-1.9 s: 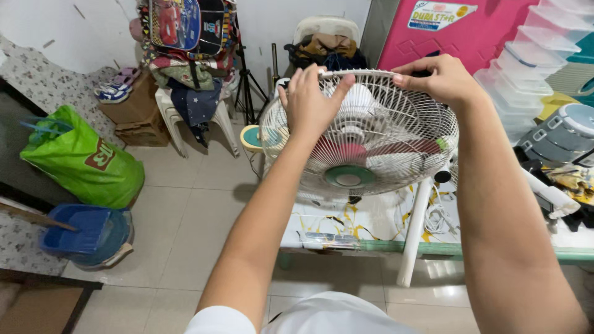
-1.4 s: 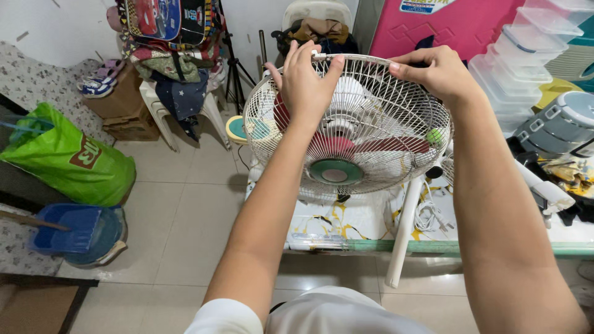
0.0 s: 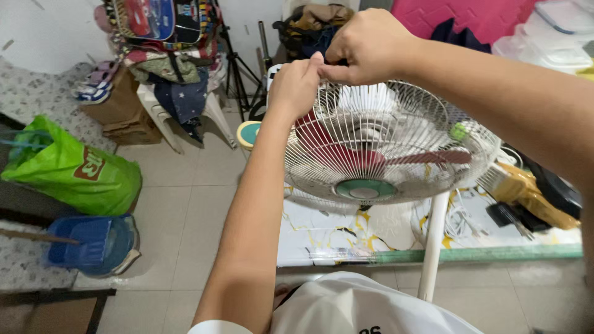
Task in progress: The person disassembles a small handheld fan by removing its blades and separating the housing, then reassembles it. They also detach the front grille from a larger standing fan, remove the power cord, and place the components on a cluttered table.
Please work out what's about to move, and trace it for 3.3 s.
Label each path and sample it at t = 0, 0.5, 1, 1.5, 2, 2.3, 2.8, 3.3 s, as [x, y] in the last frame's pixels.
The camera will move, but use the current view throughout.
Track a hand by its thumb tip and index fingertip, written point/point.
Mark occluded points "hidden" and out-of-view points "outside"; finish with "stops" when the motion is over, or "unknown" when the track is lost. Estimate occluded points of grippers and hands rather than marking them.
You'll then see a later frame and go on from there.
white wire front grille with green hub: [368, 176] [358, 176] [356, 174] [361, 169] [366, 169] [362, 174] [369, 171] [383, 176]
fan body with red blades and rear grille: [366, 141] [357, 142] [357, 140] [338, 139] [345, 136] [337, 143] [350, 137] [368, 146]
black cloth: hidden hidden hidden [364, 45] [374, 49] [373, 55] hidden hidden
left hand: [318, 56]/[324, 75] [310, 58]/[323, 73] [270, 86]/[284, 82] [274, 122]/[272, 111] [273, 130]/[273, 143] [280, 78]/[279, 80] [286, 83]/[294, 93] [367, 44]/[369, 40]
right hand: [329, 64]/[343, 61] [342, 53]/[372, 58] [349, 53]/[355, 48] [301, 73]/[322, 81] [313, 73]/[320, 80] [308, 75]/[318, 82] [330, 47]/[345, 40] [373, 54]/[375, 21]

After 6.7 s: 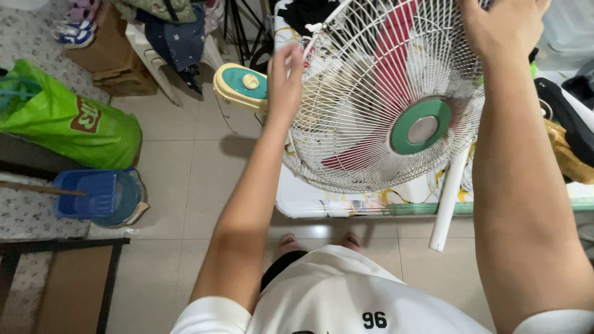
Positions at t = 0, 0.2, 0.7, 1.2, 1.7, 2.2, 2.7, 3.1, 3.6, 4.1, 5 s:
white wire front grille with green hub: [413, 121] [419, 122] [418, 123] [430, 120] [427, 135] [401, 150] [387, 160] [397, 159] [420, 165] [423, 158] [440, 159]
fan body with red blades and rear grille: [381, 104] [384, 107] [390, 107] [399, 109] [391, 122] [363, 129] [355, 134] [361, 137] [379, 147] [381, 138] [346, 162]
black cloth: hidden hidden hidden [355, 221] [352, 230] [338, 259] [311, 257] [328, 273] [344, 276] [345, 274] [356, 261]
left hand: [297, 58]/[295, 53] [292, 131]/[300, 149] [299, 145]/[302, 157] [302, 142]/[307, 149] [288, 146]/[291, 159] [267, 149]/[270, 166] [257, 135]/[263, 150] [277, 144]/[279, 162] [298, 215]/[282, 178] [312, 211]/[299, 166] [246, 175]/[223, 144]
right hand: [471, 0]/outside [481, 3]/outside [423, 36]/[465, 17] [350, 196]/[357, 200] [364, 217]/[381, 214] [357, 238]/[356, 233] [329, 241]/[322, 249] [356, 256]/[349, 254] [369, 257]/[371, 247] [370, 256]/[372, 245] [386, 253]/[375, 237]

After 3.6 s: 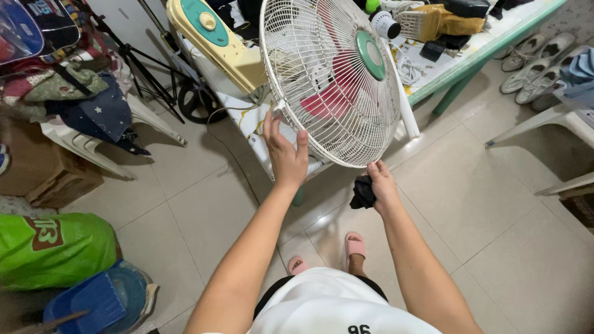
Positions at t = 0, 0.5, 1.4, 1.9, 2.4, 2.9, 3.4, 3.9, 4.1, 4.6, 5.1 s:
white wire front grille with green hub: [362, 58] [361, 57] [372, 65] [388, 48] outside outside outside outside [407, 0] [378, 34] [376, 36]
fan body with red blades and rear grille: [327, 79] [324, 75] [312, 96] [305, 104] [306, 97] [306, 112] [319, 121] [306, 115] [307, 118] [309, 115] [311, 114]
black cloth: [363, 192] [363, 190] [365, 180] [398, 180] [419, 111] [523, 13] outside [513, 25] [471, 69] [430, 105] [434, 109]
left hand: [304, 134]/[276, 116] [311, 136]/[280, 120] [248, 133]/[216, 119] [218, 130]/[204, 117] [229, 128]/[198, 105] [359, 106]/[354, 77] [398, 45]/[401, 30] [372, 39]/[373, 34] [374, 46]/[375, 40] [369, 44]/[374, 31] [372, 52]/[379, 37]
right hand: [371, 163]/[367, 159] [371, 161]/[368, 156] [380, 159]/[366, 152] [418, 156]/[409, 157] [460, 91]/[435, 92] outside outside outside [499, 32]/[483, 45] [447, 76]/[436, 86] [444, 76]/[429, 90]

